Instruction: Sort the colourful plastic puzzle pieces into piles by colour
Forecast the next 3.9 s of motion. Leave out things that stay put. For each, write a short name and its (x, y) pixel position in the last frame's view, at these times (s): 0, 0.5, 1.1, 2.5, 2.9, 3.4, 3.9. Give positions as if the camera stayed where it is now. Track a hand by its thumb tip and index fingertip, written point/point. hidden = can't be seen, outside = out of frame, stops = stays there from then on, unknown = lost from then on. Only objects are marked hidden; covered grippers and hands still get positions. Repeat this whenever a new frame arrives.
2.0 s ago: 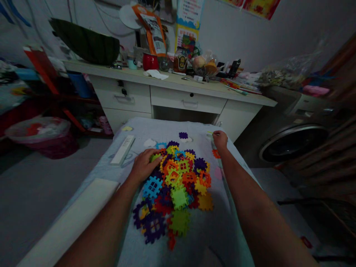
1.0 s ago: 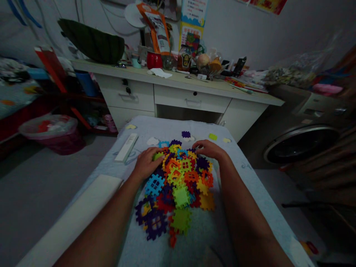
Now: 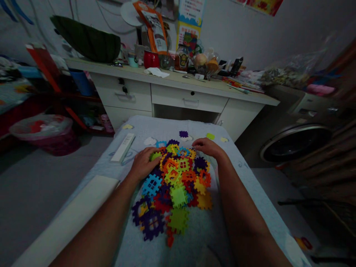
solid green square puzzle piece: (210, 136) (210, 136) (210, 136) (222, 165) (222, 167) (222, 167) (223, 157)
orange square puzzle piece: (217, 153) (217, 153) (217, 153) (217, 153) (216, 150) (215, 146) (215, 146)
right hand: (196, 148)/(193, 148) (212, 140)/(212, 133) (212, 140)/(214, 133) (224, 170)/(220, 158) (215, 152)/(218, 146) (217, 155)/(221, 149) (219, 162)/(223, 155)

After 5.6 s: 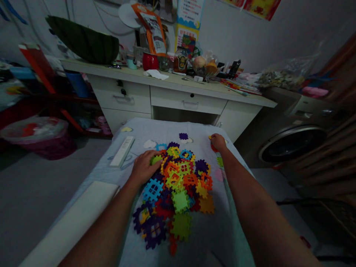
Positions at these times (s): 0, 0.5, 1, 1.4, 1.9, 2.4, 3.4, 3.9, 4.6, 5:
light blue frame puzzle piece: (186, 155) (186, 155) (186, 155) (187, 154) (192, 145) (225, 160) (231, 187) stops
left hand: (161, 160)/(161, 155) (161, 161)/(161, 155) (161, 161)/(160, 155) (161, 161)/(161, 155) (161, 161)/(161, 155) (161, 161)/(161, 155) (160, 161)/(160, 154) (154, 155)/(154, 153) (155, 158)/(156, 157) (154, 158)/(155, 157)
right hand: (214, 138)/(211, 137) (218, 144)/(214, 143) (215, 145)/(213, 141) (192, 154)/(190, 152) (198, 146)/(198, 144) (231, 160)/(230, 159) (216, 184)/(213, 172) (190, 193)/(188, 178) (195, 187)/(193, 181) (190, 190)/(190, 177)

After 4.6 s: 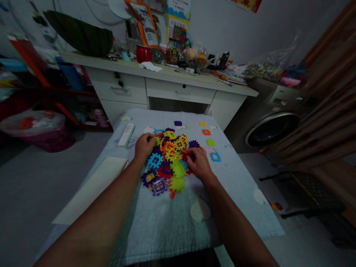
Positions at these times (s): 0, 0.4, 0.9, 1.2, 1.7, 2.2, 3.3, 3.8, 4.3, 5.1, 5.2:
orange window puzzle piece: (186, 152) (184, 155) (203, 139) (210, 129) stops
solid purple puzzle piece: (194, 144) (194, 144) (194, 144) (194, 144) (194, 144) (194, 143) (195, 139) (183, 121) stops
right hand: (187, 158)/(186, 154) (184, 160)/(184, 151) (204, 138)/(204, 138) (209, 129)/(213, 128) (211, 132)/(213, 130) (196, 146)/(194, 141) (199, 138)/(199, 137) (188, 124)/(188, 122) (189, 129)/(187, 127) (195, 153)/(193, 146) (196, 152)/(193, 145)

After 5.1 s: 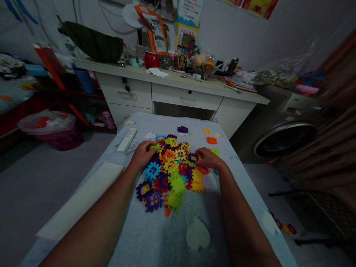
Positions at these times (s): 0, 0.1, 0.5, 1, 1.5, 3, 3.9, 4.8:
purple frame puzzle piece: (193, 157) (193, 156) (193, 146) (189, 135) (188, 132) stops
yellow window puzzle piece: (184, 148) (184, 148) (184, 148) (184, 148) (184, 148) (212, 131) stops
solid yellow puzzle piece: (199, 156) (199, 156) (199, 156) (199, 156) (199, 156) (199, 156) (199, 156) (206, 144)
right hand: (197, 163)/(195, 155) (198, 162)/(195, 154) (197, 151)/(195, 147) (189, 128)/(187, 134) (190, 136)/(191, 134) (216, 133)/(216, 132) (201, 152)/(200, 150) (210, 143)/(208, 146)

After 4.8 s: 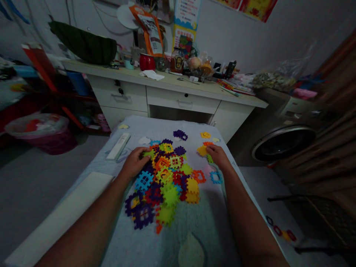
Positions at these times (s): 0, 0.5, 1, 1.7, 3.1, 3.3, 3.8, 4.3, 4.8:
solid yellow puzzle piece: (202, 151) (212, 135) (208, 136) stops
solid purple puzzle piece: (180, 151) (180, 151) (180, 151) (180, 150) (182, 133) stops
green triangular puzzle piece: hidden hidden hidden hidden (183, 153) (183, 153) (183, 153) (213, 153) (213, 158)
right hand: (206, 149)/(204, 152) (214, 136)/(216, 136) (214, 138)/(213, 136) (185, 153)/(184, 150) unknown

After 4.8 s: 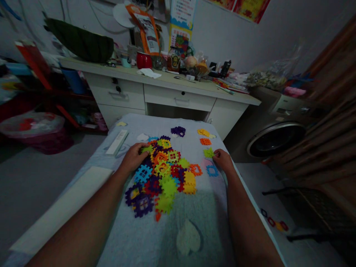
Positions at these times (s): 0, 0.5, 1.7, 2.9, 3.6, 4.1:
solid green puzzle piece: (184, 163) (184, 163) (216, 149) (213, 153) stops
green window puzzle piece: (174, 156) (174, 156) (174, 156) (174, 156) (177, 159) (204, 152)
right hand: (216, 157)/(214, 154) (199, 156)/(198, 153) (219, 151)/(220, 150) (194, 155)/(191, 151) (181, 157)/(180, 156) (208, 150)/(207, 148)

